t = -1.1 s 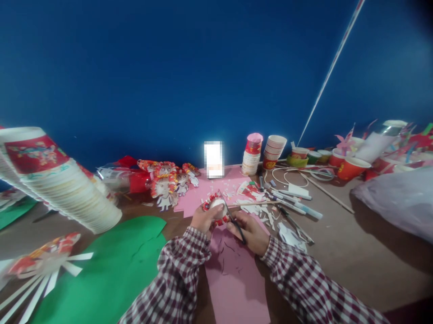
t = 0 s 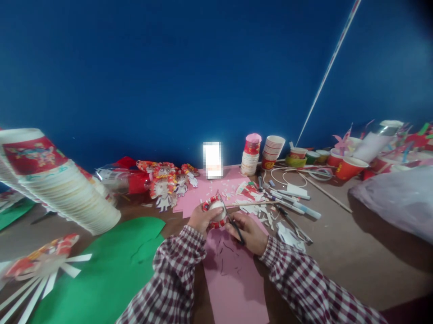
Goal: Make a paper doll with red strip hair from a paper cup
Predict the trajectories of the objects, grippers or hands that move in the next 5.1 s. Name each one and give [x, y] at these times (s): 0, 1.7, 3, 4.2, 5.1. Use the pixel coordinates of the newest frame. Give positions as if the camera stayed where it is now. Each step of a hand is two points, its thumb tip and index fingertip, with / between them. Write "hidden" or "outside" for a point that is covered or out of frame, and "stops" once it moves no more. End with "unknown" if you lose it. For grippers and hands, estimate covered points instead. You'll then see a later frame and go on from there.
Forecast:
black-handled scissors: [233, 225] [233, 225] [234, 225] [237, 218] [242, 225]
left hand: [224, 207]/[219, 204] [224, 210]/[220, 208] [227, 212]/[223, 210] [216, 203]/[215, 201] [223, 208]/[222, 205]
right hand: [226, 228]/[227, 228] [226, 228]/[227, 230] [227, 228]/[230, 232] [233, 221]/[231, 217] [236, 226]/[228, 226]

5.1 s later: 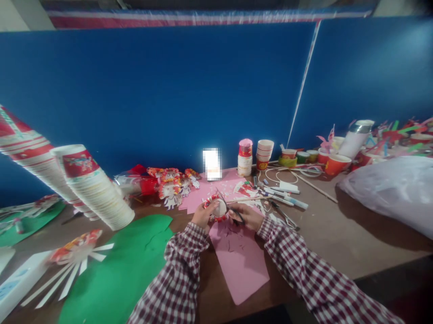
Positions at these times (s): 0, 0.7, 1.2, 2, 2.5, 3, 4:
paper cup base with red fringe: [218, 208] [218, 209] [217, 209] [211, 203] [201, 205] [207, 214] [219, 216]
black-handled scissors: [235, 212] [235, 212] [235, 214] [240, 208] [238, 214] [245, 234] [245, 234]
left hand: [220, 201]/[219, 199] [220, 202]/[220, 202] [220, 202]/[219, 202] [212, 207]/[209, 196] [200, 207]/[199, 201] [206, 210]/[204, 204] [217, 216]/[214, 205]
right hand: [229, 212]/[224, 215] [229, 212]/[226, 218] [226, 212]/[224, 218] [234, 213]/[238, 200] [245, 198]/[242, 186] [243, 205]/[244, 210] [224, 221]/[224, 198]

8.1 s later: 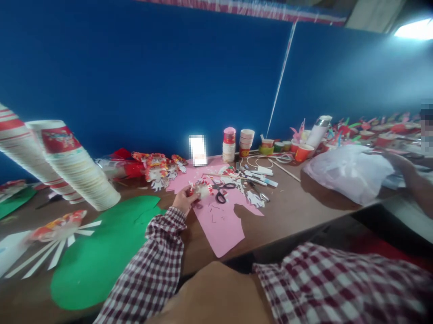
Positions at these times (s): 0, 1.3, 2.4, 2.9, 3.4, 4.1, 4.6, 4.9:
red and white paper cutout: [255, 199] [255, 199] [255, 199] [255, 199] [255, 199] [255, 199] [255, 197] [266, 199]

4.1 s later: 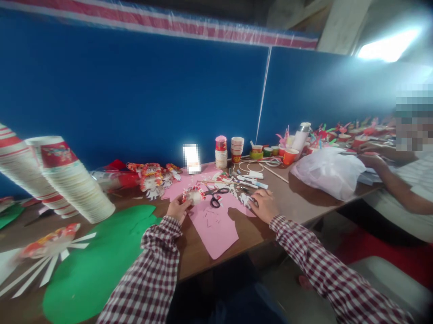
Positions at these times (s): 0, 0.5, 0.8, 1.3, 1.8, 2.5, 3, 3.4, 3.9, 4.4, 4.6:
paper cup base with red fringe: [195, 196] [192, 195] [193, 196] [192, 197] [201, 211] [203, 215] [203, 213] [197, 210] stops
red and white paper cutout: [246, 200] [247, 199] [256, 200] [235, 202] [237, 207] [232, 204] [236, 205] stops
white and blue glue stick: [260, 184] [260, 184] [260, 184] [260, 184] [260, 184] [260, 184] [260, 184] [251, 184] [214, 213] [213, 217] [213, 219]
left hand: [195, 199]/[191, 194] [192, 199]/[189, 193] [193, 199]/[189, 194] [192, 202]/[190, 191] [200, 217]/[203, 202] [203, 203]/[203, 197] [205, 207]/[208, 202] [198, 202]/[194, 195] [216, 211]/[212, 207] [209, 214]/[209, 212] [208, 214]/[209, 214]
right hand: [251, 200]/[252, 198] [253, 199]/[253, 198] [255, 199]/[254, 200] [238, 203]/[237, 204] [242, 214]/[237, 207] [235, 210]/[233, 211] [260, 185]/[257, 180] [251, 183]/[248, 180] [216, 212]/[211, 208] [216, 221]/[211, 217] [217, 222]/[213, 220]

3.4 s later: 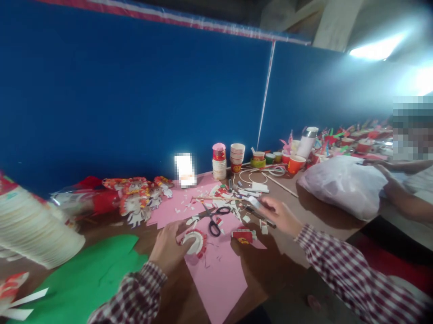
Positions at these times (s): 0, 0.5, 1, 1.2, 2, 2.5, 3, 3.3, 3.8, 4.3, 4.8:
paper cup base with red fringe: [193, 243] [193, 243] [193, 243] [193, 243] [193, 243] [192, 244] [202, 241] [203, 245] stops
white and blue glue stick: [258, 204] [214, 253] [212, 259] [213, 260] [213, 256] [230, 248] [236, 247] [240, 242] [221, 240] [210, 244] [208, 248]
left hand: [193, 235]/[187, 223] [217, 259]/[212, 247] [208, 262]/[207, 257] [207, 264]/[208, 260] [205, 265]/[203, 250] [178, 252]/[190, 238] [199, 251]/[202, 249] [200, 263]/[204, 256] [199, 265]/[203, 257] [196, 265]/[202, 253] [198, 264]/[201, 258]
right hand: [260, 207]/[254, 201] [218, 262]/[211, 250] [218, 273]/[211, 262] [219, 274]/[213, 266] [219, 264]/[214, 258] [231, 243]/[229, 241] [237, 238]/[236, 242] [242, 230]/[238, 238] [217, 241]/[217, 241] [204, 250]/[204, 245] [202, 254]/[202, 248]

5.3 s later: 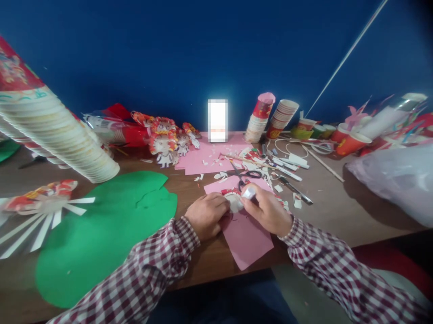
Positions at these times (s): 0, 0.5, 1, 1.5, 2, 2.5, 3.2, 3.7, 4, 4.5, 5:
paper cup base with red fringe: [233, 202] [233, 202] [232, 202] [230, 199] [229, 200] [232, 201] [242, 198] [235, 200] stops
red and white paper cutout: [283, 205] [283, 205] [283, 205] [283, 205] [283, 205] [283, 205] [283, 205] [290, 207] [288, 209] [290, 210] [276, 229]
white and blue glue stick: [248, 193] [244, 198] [245, 200] [238, 203] [239, 201] [245, 201] [328, 195] stops
left hand: [229, 216]/[231, 212] [225, 217]/[230, 212] [224, 218]/[229, 213] [228, 215]/[230, 210] [228, 216]/[229, 213] [226, 217]/[229, 213] [250, 218]/[252, 209] [289, 206]/[286, 204] [279, 209]/[290, 201] [283, 211]/[288, 205] [269, 234]/[287, 231]
right hand: [242, 201]/[242, 201] [241, 203]/[242, 202] [243, 204]/[244, 204] [235, 209]/[234, 205] [237, 205]/[236, 202] [242, 206]/[243, 205] [332, 192]/[323, 194] [334, 192]/[326, 190] [334, 193]/[324, 191] stops

